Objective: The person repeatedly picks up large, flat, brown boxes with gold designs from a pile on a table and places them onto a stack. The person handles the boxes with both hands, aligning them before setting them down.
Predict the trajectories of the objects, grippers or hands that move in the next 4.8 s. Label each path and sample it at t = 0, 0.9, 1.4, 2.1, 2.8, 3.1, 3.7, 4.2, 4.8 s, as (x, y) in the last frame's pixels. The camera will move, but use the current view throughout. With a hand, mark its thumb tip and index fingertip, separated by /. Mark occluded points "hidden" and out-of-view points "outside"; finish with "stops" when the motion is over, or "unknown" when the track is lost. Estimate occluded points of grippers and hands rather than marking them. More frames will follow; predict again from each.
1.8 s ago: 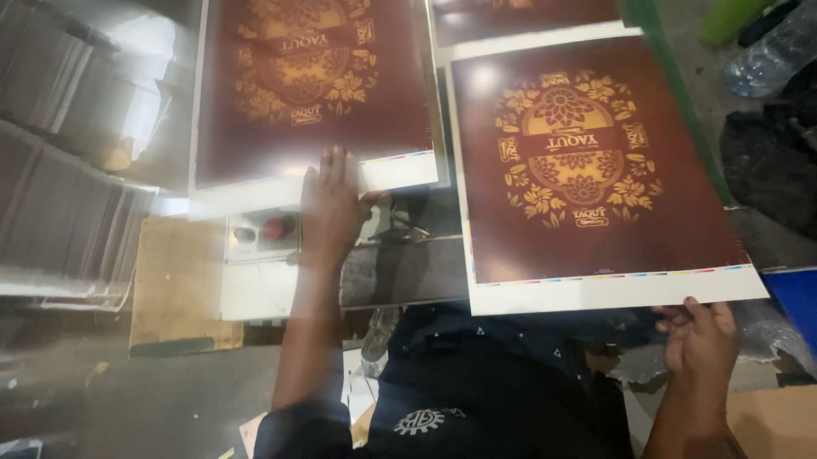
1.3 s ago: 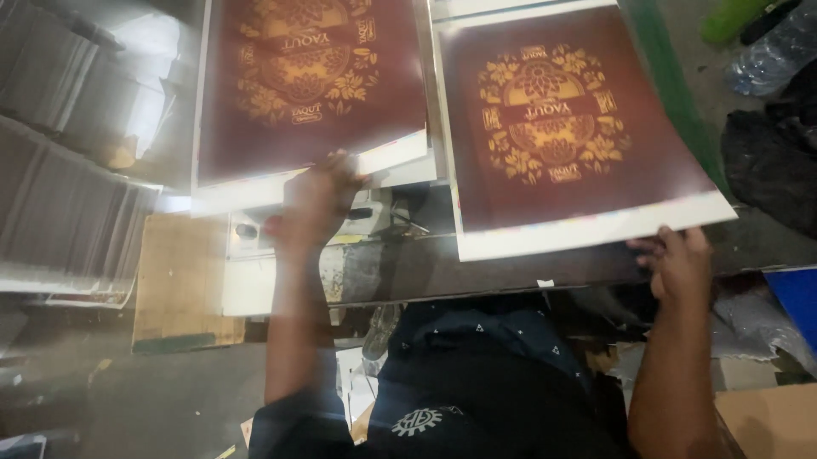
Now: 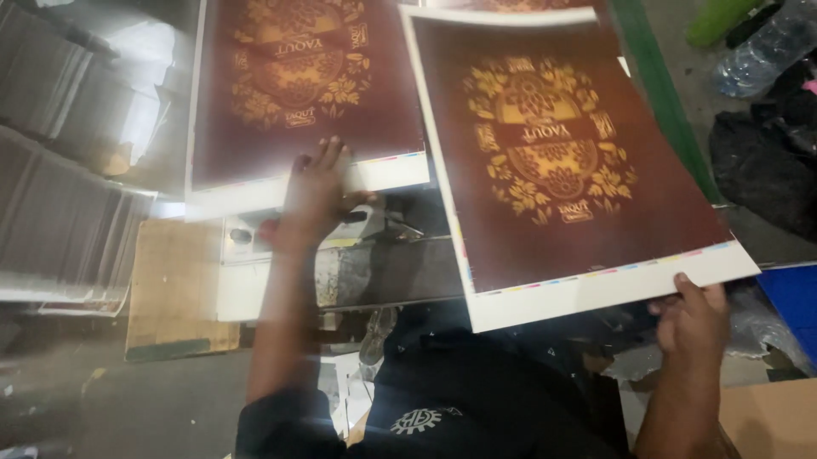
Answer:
brown sheet with gold design: (551, 147) (545, 112) (574, 70) (574, 70) hidden hidden hidden hidden hidden
brown sheet with gold design: (301, 61) (318, 87) (407, 118) (563, 160) (556, 156) (542, 111) (551, 66) hidden hidden
brown sheet with gold design: hidden hidden (238, 84) (238, 84) (325, 96) (333, 95) (397, 130) (525, 133) (560, 175)
brown sheet with gold design: hidden hidden hidden hidden hidden (224, 106) (224, 106) (224, 106) (305, 71)
left hand: (373, 197)/(344, 148) (360, 183)/(358, 172) (513, 263)/(506, 253) (367, 199)/(343, 154) (364, 193)/(367, 191) (389, 198)/(385, 191) (509, 275)/(504, 259) (377, 202)/(352, 161) (324, 156)/(324, 169)
right hand: (679, 277)/(687, 259) (646, 218)/(646, 207) (534, 252)/(524, 231) (684, 285)/(694, 266) (661, 268)/(672, 252) (642, 199)/(645, 188) (527, 247)/(522, 230) (666, 259)/(684, 230) (690, 290)/(700, 274)

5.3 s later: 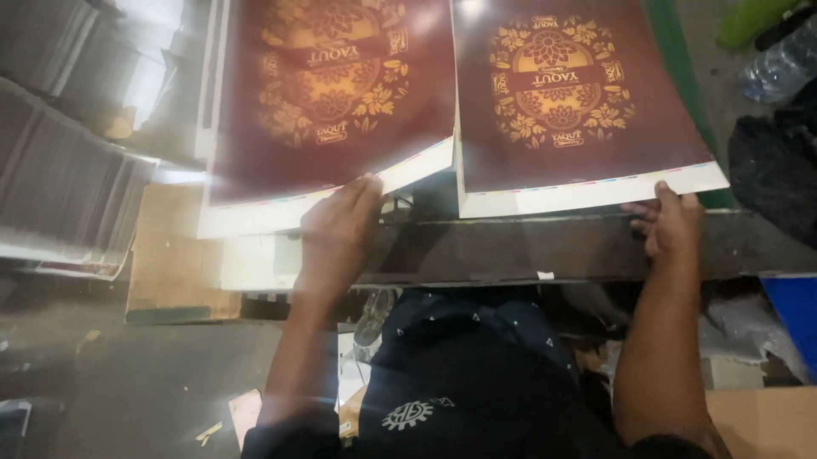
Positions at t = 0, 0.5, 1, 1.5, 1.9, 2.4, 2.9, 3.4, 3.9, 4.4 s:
brown sheet with gold design: (559, 87) (601, 35) (601, 35) (601, 35) hidden hidden hidden hidden hidden hidden
brown sheet with gold design: (332, 70) (401, 102) (513, 127) (579, 162) (590, 132) outside outside outside outside hidden
brown sheet with gold design: hidden (232, 65) (232, 65) (324, 35) (326, 26) (327, 10) (356, 4) (498, 100) (594, 145) (566, 75)
brown sheet with gold design: hidden hidden hidden hidden hidden hidden outside outside outside (305, 22)
left hand: (377, 199)/(378, 182) (508, 258)/(498, 243) (388, 164)/(368, 139) (364, 140)/(341, 129) (359, 147)/(340, 109) (358, 146)/(339, 113) (395, 148)/(392, 123) (418, 170)/(419, 155) (372, 166)/(359, 136) (351, 154)/(349, 143)
right hand: (661, 185)/(660, 177) (543, 252)/(535, 231) (667, 253)/(683, 228) (710, 293)/(724, 272) (681, 252)/(690, 240) (670, 221)/(684, 208) (561, 228)/(560, 207) (621, 232)/(629, 211) (692, 281)/(702, 265) (659, 176)/(667, 161)

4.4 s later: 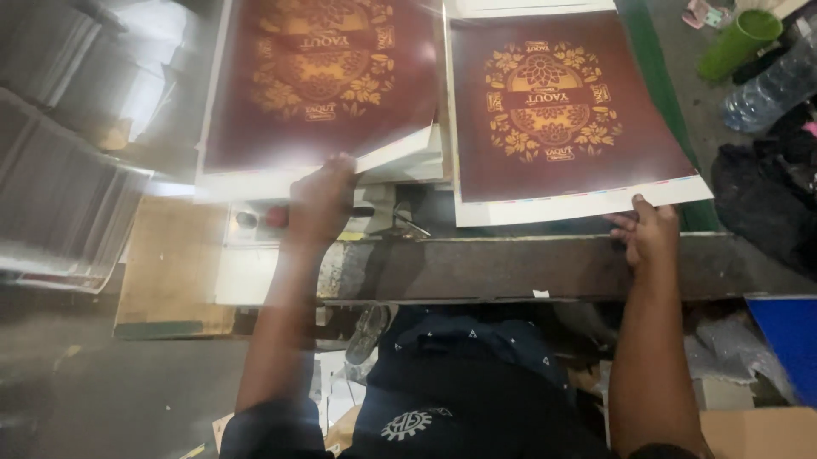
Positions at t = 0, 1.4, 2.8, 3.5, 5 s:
brown sheet with gold design: (551, 105) (539, 36) hidden hidden hidden
brown sheet with gold design: (323, 54) (572, 171) (600, 35) (600, 35) hidden
brown sheet with gold design: hidden (325, 45) (471, 134) (565, 194) (571, 44)
brown sheet with gold design: hidden hidden (289, 31) (317, 55) (417, 123)
left hand: (349, 173)/(348, 163) (360, 155)/(343, 151) (463, 249)/(456, 237) (362, 168)/(345, 152) (465, 243)/(456, 210)
right hand: (639, 199)/(646, 186) (679, 303)/(686, 289) (609, 255)/(614, 232) (688, 318)/(702, 298) (568, 245)/(571, 228)

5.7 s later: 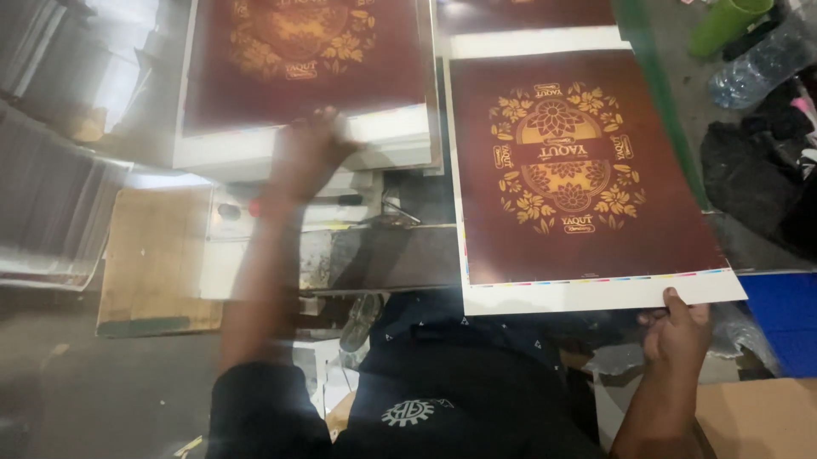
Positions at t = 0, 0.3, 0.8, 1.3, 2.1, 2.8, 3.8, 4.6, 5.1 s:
brown sheet with gold design: (564, 159) (566, 138) (582, 50) (582, 50) hidden hidden hidden hidden hidden
brown sheet with gold design: (301, 32) (305, 42) (339, 59) (422, 97) (573, 164) (560, 92) hidden hidden hidden
brown sheet with gold design: hidden hidden (216, 42) (216, 42) (321, 39) (357, 60) (560, 130) (569, 146) (555, 83)
brown sheet with gold design: hidden hidden hidden hidden hidden (217, 45) (217, 45) (329, 36) (360, 60)
left hand: (360, 143)/(338, 138) (340, 132)/(336, 140) (392, 194)/(387, 178) (502, 262)/(496, 229) (345, 138)/(325, 126) (370, 190)/(371, 176) (372, 153)/(352, 123) (339, 138)/(341, 138) (383, 195)/(387, 173)
right hand: (669, 290)/(678, 275) (654, 260)/(662, 247) (635, 219)/(646, 205) (553, 229)/(552, 214) (680, 296)/(685, 285) (657, 229)/(672, 220) (659, 264)/(669, 241) (647, 262)/(655, 251) (629, 221)/(638, 210)

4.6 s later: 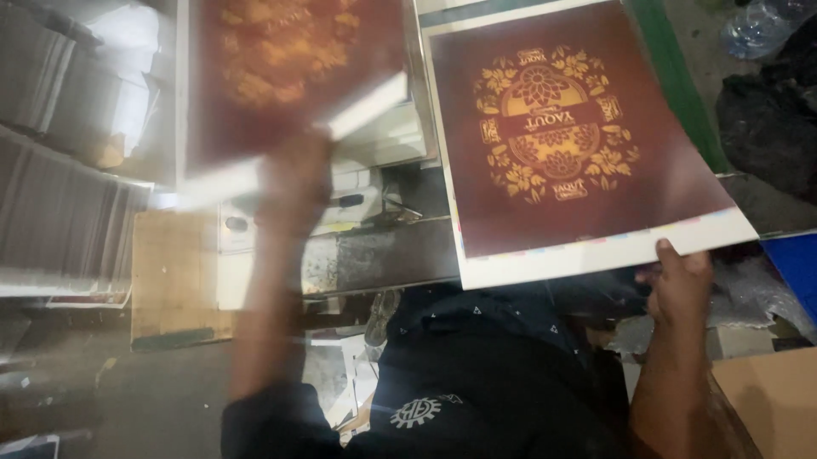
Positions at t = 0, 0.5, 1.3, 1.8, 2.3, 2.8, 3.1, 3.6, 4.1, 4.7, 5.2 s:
brown sheet with gold design: (551, 130) (532, 64) (532, 64) (532, 64) hidden hidden hidden hidden hidden hidden hidden
brown sheet with gold design: (287, 45) (304, 70) (488, 114) (572, 150) (540, 112) (531, 30) (531, 30) hidden hidden hidden hidden
brown sheet with gold design: hidden (182, 73) (182, 73) (290, 29) (296, 52) (322, 86) (389, 109) (526, 122) (561, 147) (526, 69) (526, 69)
brown sheet with gold design: hidden hidden hidden hidden hidden (169, 66) (169, 66) (169, 66) (281, 30) (240, 43) (352, 97)
left hand: (322, 142)/(325, 142) (369, 196)/(370, 174) (380, 173)/(379, 166) (360, 146)/(334, 138) (349, 173)/(345, 170) (433, 213)/(421, 201) (510, 267)/(504, 241) (359, 162)/(328, 123) (343, 136)/(329, 134) (317, 149)/(320, 136) (493, 264)/(490, 237)
right hand: (662, 241)/(672, 228) (640, 198)/(651, 185) (649, 228)/(656, 207) (705, 271)/(707, 258) (661, 205)/(670, 190) (596, 215)/(599, 197) (528, 232)/(522, 222) (674, 246)/(689, 222) (690, 268)/(697, 254) (645, 199)/(659, 182) (525, 224)/(522, 212)

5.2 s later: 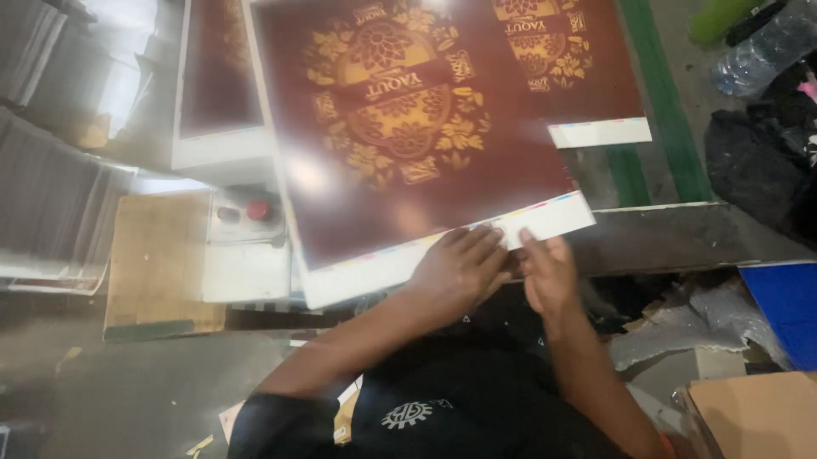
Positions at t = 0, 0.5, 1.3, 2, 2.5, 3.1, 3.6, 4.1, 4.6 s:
brown sheet with gold design: (398, 105) (552, 131) (545, 123) (586, 35) (586, 35) (586, 35) hidden hidden hidden
brown sheet with gold design: (217, 61) (217, 61) (291, 46) (409, 108) (516, 134) (557, 160) (545, 105) (563, 49) (563, 49)
brown sheet with gold design: hidden hidden hidden (224, 54) (224, 54) (287, 28) (320, 64) (393, 114) (517, 122)
left hand: (497, 274)/(496, 247) (363, 159)/(336, 118) (331, 144)/(331, 147) (511, 269)/(504, 239) (354, 137)/(333, 110) (322, 122)/(317, 123) (356, 174)/(355, 170) (499, 272)/(487, 253) (353, 142)/(333, 118)
right hand: (526, 237)/(523, 224) (675, 271)/(683, 251) (653, 231)/(663, 215) (525, 252)/(517, 236) (654, 259)/(659, 245) (665, 287)/(673, 275) (634, 224)/(636, 214) (520, 256)/(515, 239) (649, 258)/(655, 240)

